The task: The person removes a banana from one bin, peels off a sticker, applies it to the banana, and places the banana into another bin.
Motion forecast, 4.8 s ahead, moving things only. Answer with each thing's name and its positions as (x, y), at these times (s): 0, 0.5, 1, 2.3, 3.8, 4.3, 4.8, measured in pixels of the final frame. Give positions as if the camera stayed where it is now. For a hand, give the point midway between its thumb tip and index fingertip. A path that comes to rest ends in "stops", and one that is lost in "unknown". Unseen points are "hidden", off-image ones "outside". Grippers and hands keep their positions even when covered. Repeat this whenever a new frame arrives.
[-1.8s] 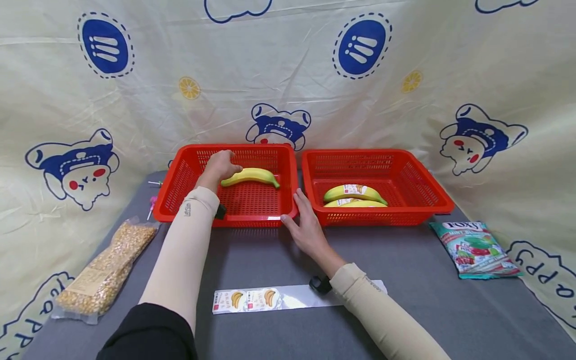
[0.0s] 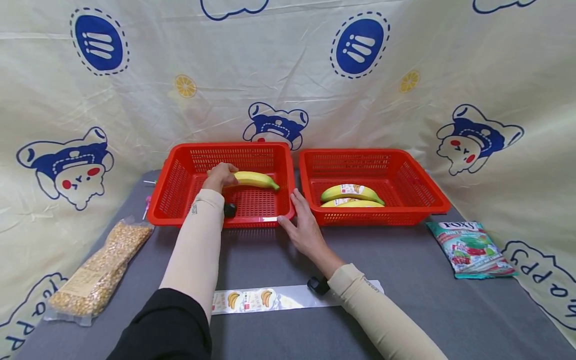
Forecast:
yellow banana: (251, 178) (249, 169) (253, 153) (276, 246) (286, 248) stops
left hand: (249, 176) (247, 164) (243, 155) (264, 250) (253, 288) (256, 298) (254, 299)

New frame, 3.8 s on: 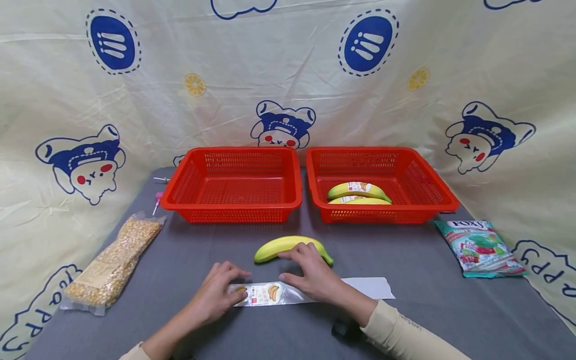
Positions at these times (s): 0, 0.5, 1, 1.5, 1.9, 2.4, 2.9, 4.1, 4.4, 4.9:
white sticker with banana picture: (266, 294) (266, 294) (266, 294) (266, 295) (265, 294) (266, 295) (288, 280) (292, 270) (291, 269) (298, 267)
left hand: (261, 283) (263, 293) (261, 294) (261, 294) (260, 293) (260, 293) (264, 290) (300, 273) (299, 272) (300, 268)
right hand: (290, 266) (283, 289) (283, 291) (282, 293) (281, 289) (282, 292) (298, 276) (307, 270) (308, 269) (312, 262)

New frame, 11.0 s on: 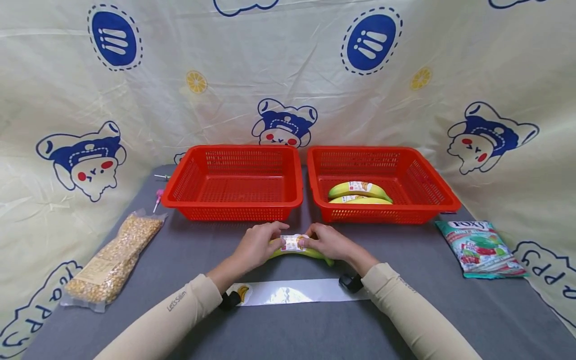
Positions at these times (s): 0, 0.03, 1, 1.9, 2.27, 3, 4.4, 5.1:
left hand: (297, 234) (298, 236) (296, 242) (296, 243) (296, 244) (296, 243) (295, 244) (291, 245)

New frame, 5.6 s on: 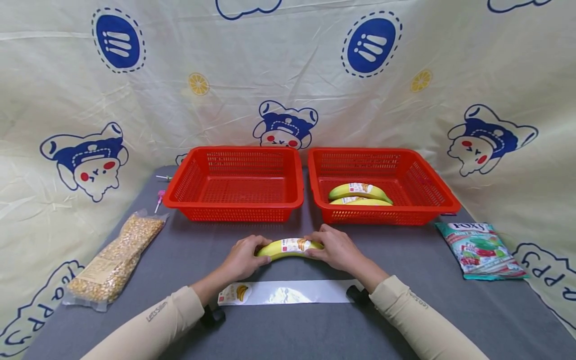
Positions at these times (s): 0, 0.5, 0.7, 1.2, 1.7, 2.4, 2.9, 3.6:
yellow banana: (294, 247) (295, 247) (295, 246) (294, 247) (294, 246) (346, 193) (368, 175) (366, 191)
white sticker with banana picture: (296, 245) (295, 245) (296, 244) (296, 245) (296, 244) (341, 191) (368, 173) (365, 189)
left hand: (282, 250) (282, 251) (282, 250) (282, 250) (282, 250) (323, 201) (353, 179) (354, 193)
right hand: (315, 245) (320, 240) (337, 232) (385, 211) (394, 206) stops

